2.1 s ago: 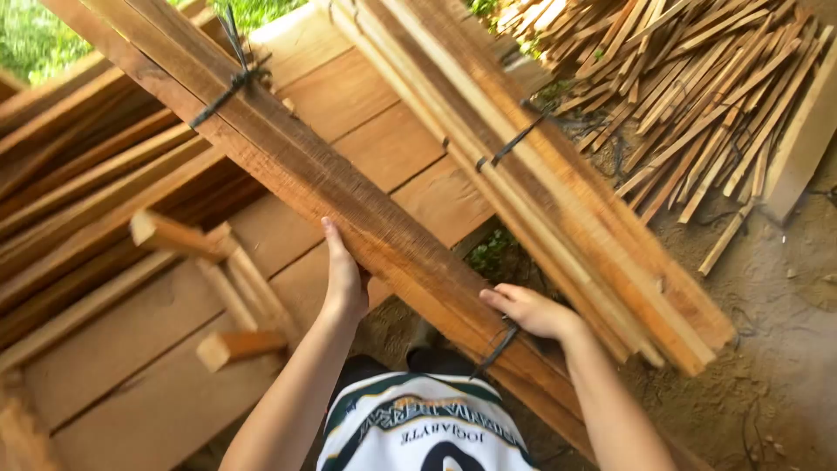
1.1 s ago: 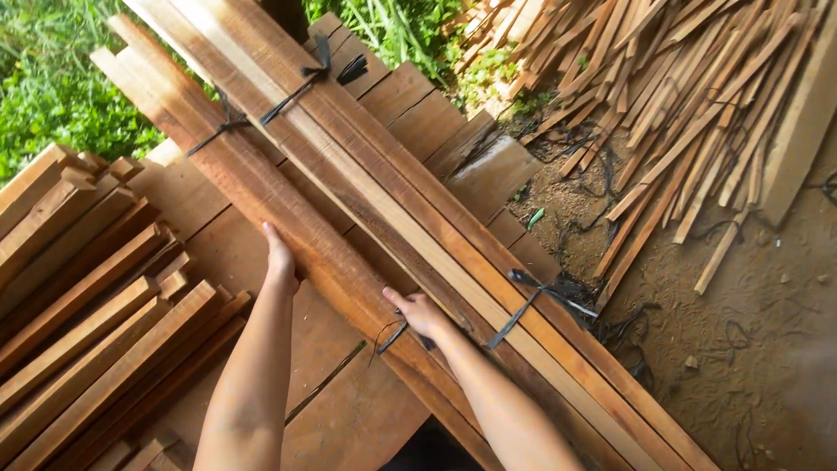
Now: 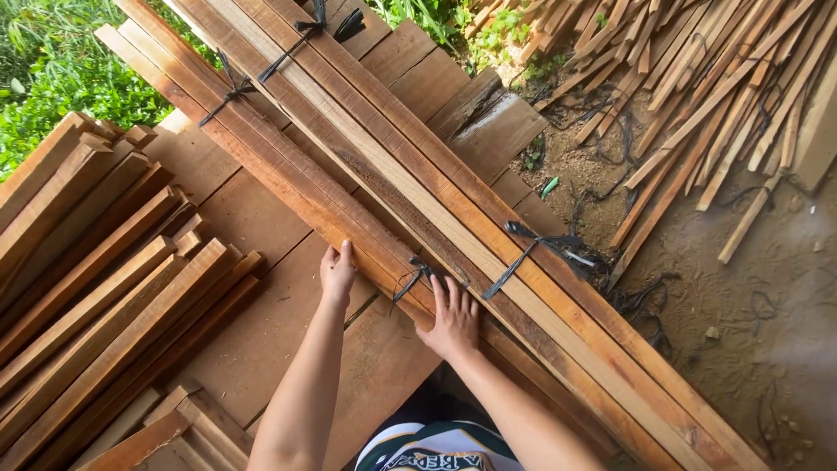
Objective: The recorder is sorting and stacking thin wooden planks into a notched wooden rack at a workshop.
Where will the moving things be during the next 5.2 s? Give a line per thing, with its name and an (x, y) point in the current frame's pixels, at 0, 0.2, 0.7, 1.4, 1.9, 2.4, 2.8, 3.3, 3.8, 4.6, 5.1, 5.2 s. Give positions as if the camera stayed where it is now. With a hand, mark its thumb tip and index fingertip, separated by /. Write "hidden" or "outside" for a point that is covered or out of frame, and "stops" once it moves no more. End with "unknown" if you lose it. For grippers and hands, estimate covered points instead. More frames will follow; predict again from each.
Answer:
tied bundle of reddish wooden planks: (337, 220) (343, 225) (355, 237) (356, 239) (369, 223) (374, 237) (373, 224) (478, 180) stops
left hand: (347, 240)/(337, 242) (346, 248)/(336, 250) (344, 250)/(333, 250) (348, 238)/(322, 242) (360, 249)/(340, 236) (369, 245)/(345, 236) (374, 243)/(354, 239) (314, 311)/(281, 295) outside outside outside outside
right hand: (419, 329)/(433, 275) (420, 329)/(442, 275) (422, 336)/(443, 283) (418, 335)/(445, 280) (427, 319)/(440, 278) (436, 319)/(435, 284) (440, 321)/(434, 285) (426, 323)/(423, 296) outside outside outside outside

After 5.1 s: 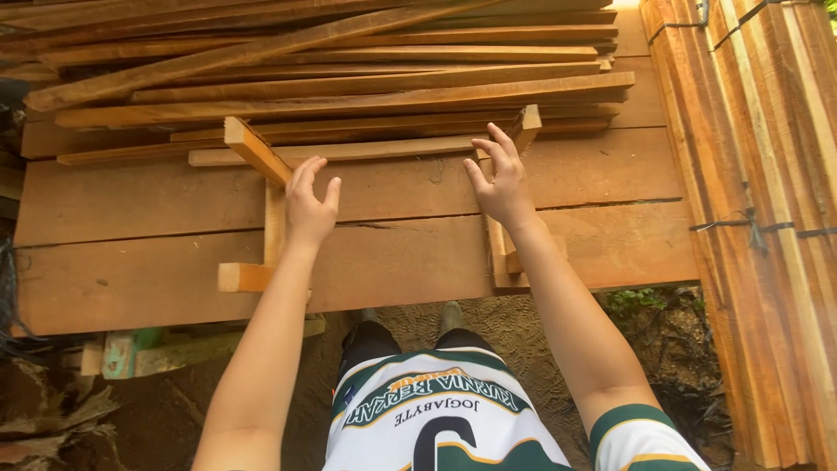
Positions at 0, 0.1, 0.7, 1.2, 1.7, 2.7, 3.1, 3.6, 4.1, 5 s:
light wooden plank with a slanted tip: (347, 103) (347, 103) (347, 103) (347, 103) (347, 103) (355, 69) (366, 154) (372, 171) (377, 208) (377, 236)
left hand: (338, 180)/(328, 160) (341, 183)/(332, 164) (354, 188)/(350, 176) (354, 157)/(351, 148) (346, 77)/(330, 62) (335, 78)/(328, 47) (351, 169)/(350, 151) (361, 186)/(359, 169) (362, 220)/(356, 208) (368, 246)/(357, 235)
right hand: (466, 164)/(473, 142) (453, 162)/(460, 142) (406, 151)/(409, 138) (410, 134)/(413, 125) (410, 70)/(421, 46) (401, 64)/(425, 51) (404, 152)/(422, 134) (415, 178)/(421, 160) (411, 207)/(421, 202) (415, 241)/(424, 231)

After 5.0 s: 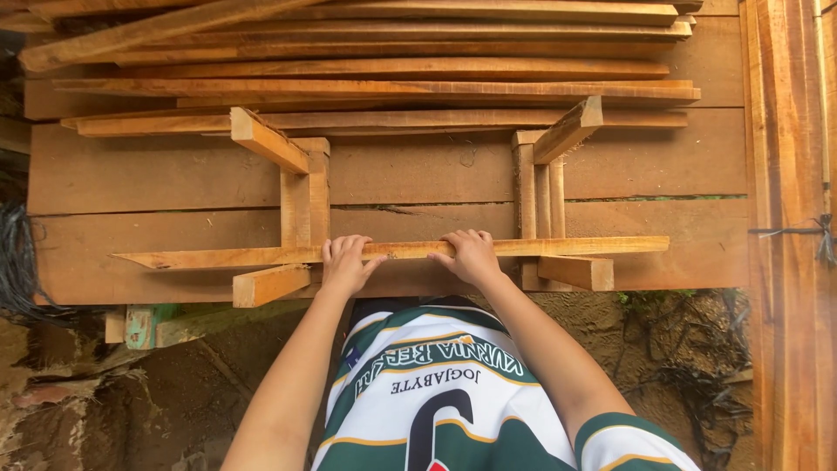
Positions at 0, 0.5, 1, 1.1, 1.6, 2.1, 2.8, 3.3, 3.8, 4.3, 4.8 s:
long reddish wooden plank with a pointed tip: (379, 89) (379, 89) (379, 89) (379, 89) (379, 89) (379, 89) (379, 89) (379, 89) (402, 105) (418, 61) (403, 186)
left hand: (382, 256)/(369, 241) (389, 266)/(377, 246) (384, 261)/(372, 243) (386, 257)/(372, 241) (388, 260)/(380, 247) (388, 263)/(375, 247) (385, 235)/(374, 231) (385, 126)/(377, 107) (340, 112)/(340, 95) (345, 87)/(343, 58) (369, 205)/(367, 179)
right hand: (434, 256)/(443, 243) (432, 265)/(443, 244) (432, 257)/(445, 245) (435, 253)/(448, 242) (431, 258)/(447, 245) (430, 257)/(447, 245) (429, 251)/(449, 253) (448, 126)/(461, 107) (449, 114)/(454, 98) (478, 81)/(491, 47) (460, 200)/(469, 174)

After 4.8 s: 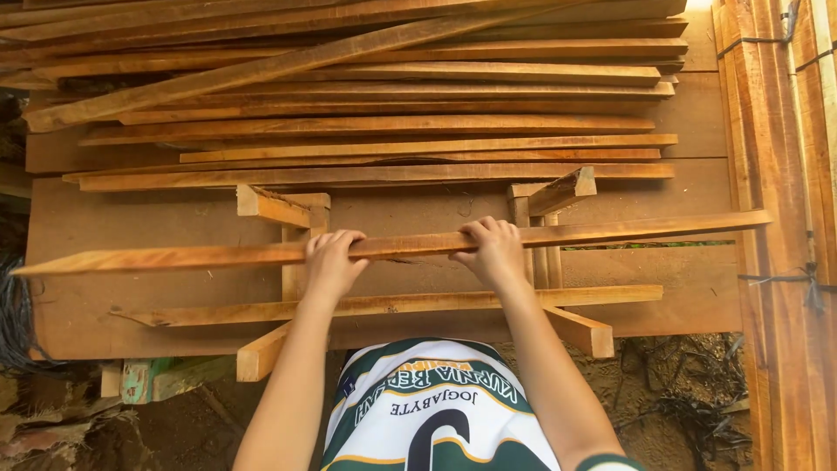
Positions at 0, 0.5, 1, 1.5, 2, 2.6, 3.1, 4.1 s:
light wooden plank with a slanted tip: (390, 304) (390, 304) (390, 304) (390, 304) (390, 304) (390, 304) (390, 304) (404, 266)
long reddish wooden plank with a pointed tip: (399, 245) (404, 249) (405, 296) (405, 301) (405, 299) (408, 301) (410, 307) (410, 326)
left hand: (366, 264)/(363, 238) (378, 261)/(370, 245) (382, 307)/(371, 281) (383, 311)/(370, 289) (387, 313)/(367, 292) (386, 308)/(373, 280) (383, 328)/(364, 278) (364, 275)/(358, 251)
right hand: (456, 257)/(463, 232) (445, 252)/(453, 243) (439, 295)/(455, 285) (432, 298)/(456, 290) (440, 293)/(462, 281) (438, 294)/(450, 276) (436, 302)/(452, 276) (446, 274)/(448, 260)

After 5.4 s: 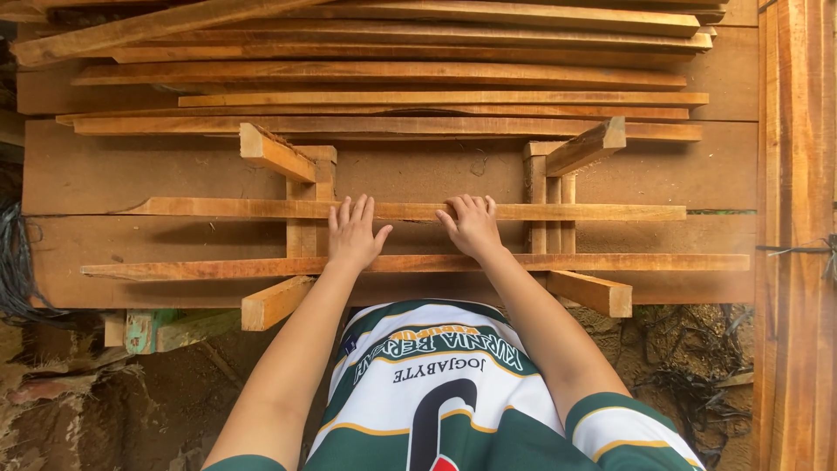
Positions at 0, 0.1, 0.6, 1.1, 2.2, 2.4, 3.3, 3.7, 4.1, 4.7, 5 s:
light wooden plank with a slanted tip: (403, 211) (407, 222) (406, 245) (404, 246) (401, 248) (401, 246) stops
long brown wooden plank with blunt ends: (388, 126) (388, 126) (388, 126) (388, 126) (388, 126) (388, 126) (388, 126) (388, 126) (383, 133) (419, 94) (412, 197)
left hand: (389, 227)/(370, 202) (386, 234)/(373, 213) (388, 270)/(373, 243) (387, 269)/(374, 236) (374, 278)/(374, 236) (375, 276)/(374, 239) (393, 267)/(372, 235) (396, 213)/(385, 203) (361, 158)/(351, 129) (339, 119)/(335, 83) (349, 217)/(346, 200)
right hand: (440, 214)/(447, 202) (443, 224)/(449, 218) (436, 251)/(454, 244) (435, 254)/(446, 237) (435, 276)/(446, 238) (435, 274)/(447, 239) (422, 256)/(444, 239) (440, 195)/(451, 180) (450, 155)/(457, 123) (497, 121)/(507, 82) (480, 212)/(480, 190)

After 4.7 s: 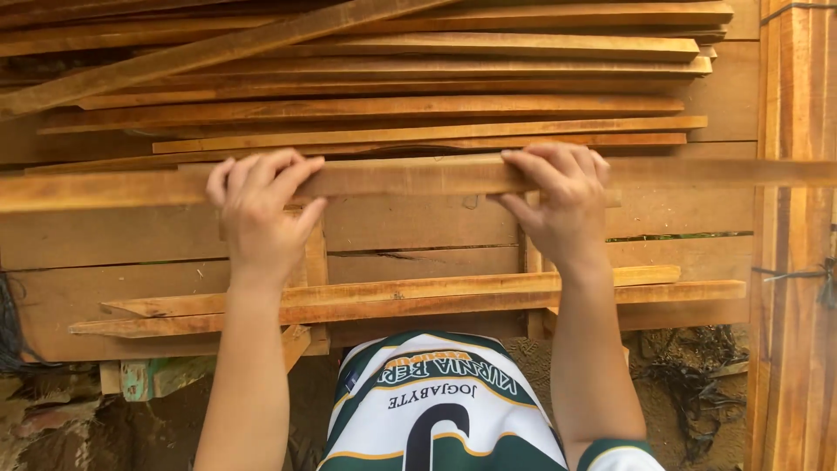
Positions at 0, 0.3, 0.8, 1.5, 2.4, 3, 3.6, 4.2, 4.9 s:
long brown wooden plank with blunt ends: (412, 177) (409, 273) (399, 250) (410, 270) (413, 271) (410, 274) (407, 271) (407, 268) (405, 240)
left hand: (328, 198)/(321, 165) (346, 294)/(341, 271) (368, 262)/(363, 242) (380, 286)/(367, 263) (386, 292)/(368, 264) (400, 306)/(371, 264) (402, 304)/(371, 263) (390, 276)/(371, 256) (371, 171)/(352, 136)
right hand: (494, 193)/(505, 157) (479, 283)/(479, 256) (456, 261)/(462, 238) (443, 273)/(464, 265) (441, 279)/(452, 258) (431, 277)/(457, 267) (430, 277)/(458, 266) (429, 270)/(456, 260) (435, 164)/(450, 127)

